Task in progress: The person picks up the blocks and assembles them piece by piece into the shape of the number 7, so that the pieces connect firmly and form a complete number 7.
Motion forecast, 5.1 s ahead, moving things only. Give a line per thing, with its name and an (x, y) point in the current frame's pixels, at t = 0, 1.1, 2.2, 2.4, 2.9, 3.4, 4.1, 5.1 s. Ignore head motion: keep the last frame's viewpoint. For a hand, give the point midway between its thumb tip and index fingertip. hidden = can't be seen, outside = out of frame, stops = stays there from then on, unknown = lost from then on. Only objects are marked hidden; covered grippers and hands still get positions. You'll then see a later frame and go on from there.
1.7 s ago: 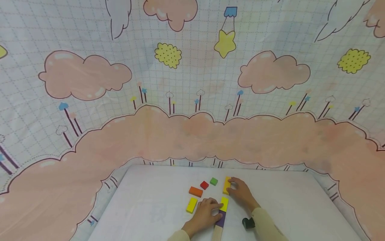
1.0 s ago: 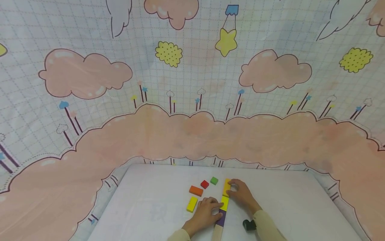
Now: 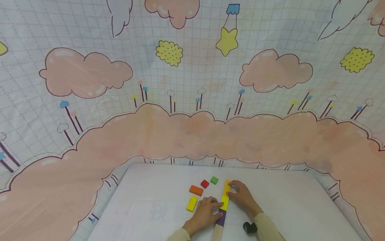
left hand: (220, 209) (220, 209) (219, 209) (219, 208) (216, 200) (220, 197) stops
right hand: (224, 188) (224, 194) (223, 195) (223, 195) (223, 195) (223, 195) (224, 193) (214, 178)

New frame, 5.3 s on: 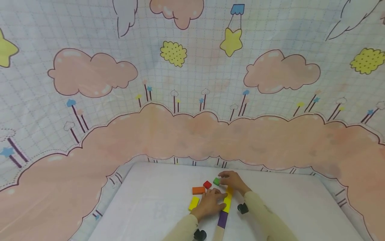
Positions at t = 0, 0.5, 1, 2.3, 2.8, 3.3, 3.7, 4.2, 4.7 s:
green cube: (217, 181) (217, 181) (219, 180) (228, 176) (231, 177) stops
right hand: (215, 179) (214, 180) (215, 179) (225, 176) (229, 176) stops

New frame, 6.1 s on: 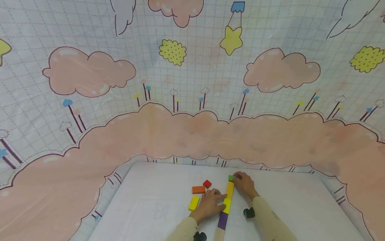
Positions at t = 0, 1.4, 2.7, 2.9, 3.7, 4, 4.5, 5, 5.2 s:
left hand: (223, 200) (223, 201) (223, 201) (223, 201) (223, 201) (223, 201) (222, 195) (209, 189) (202, 189)

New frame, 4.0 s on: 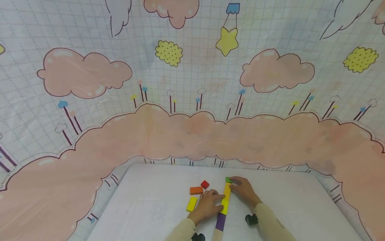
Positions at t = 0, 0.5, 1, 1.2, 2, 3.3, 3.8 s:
left hand: (221, 201) (219, 195) (207, 190) (199, 189) (188, 202) stops

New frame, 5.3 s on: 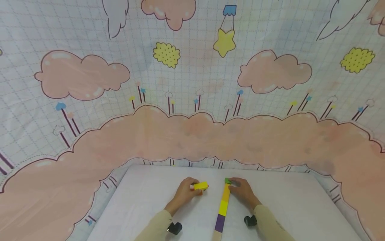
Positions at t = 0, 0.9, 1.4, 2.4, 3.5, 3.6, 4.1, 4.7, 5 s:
yellow rectangular block: (201, 185) (210, 179) (212, 178) (216, 181) stops
left hand: (196, 186) (205, 179) (208, 179) (211, 180) (211, 180) (211, 179) (211, 179) (212, 179) (209, 177)

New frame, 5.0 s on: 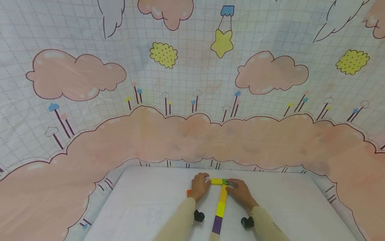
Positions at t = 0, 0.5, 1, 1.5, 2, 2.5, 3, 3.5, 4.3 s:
orange rectangular block: (190, 193) (190, 193) (190, 193) (190, 193) (190, 193) (194, 193) (193, 193) (192, 191) (198, 178)
left hand: (206, 178) (198, 175) (194, 176) (191, 182) (188, 189) (187, 192) (187, 194) (186, 191) (191, 178)

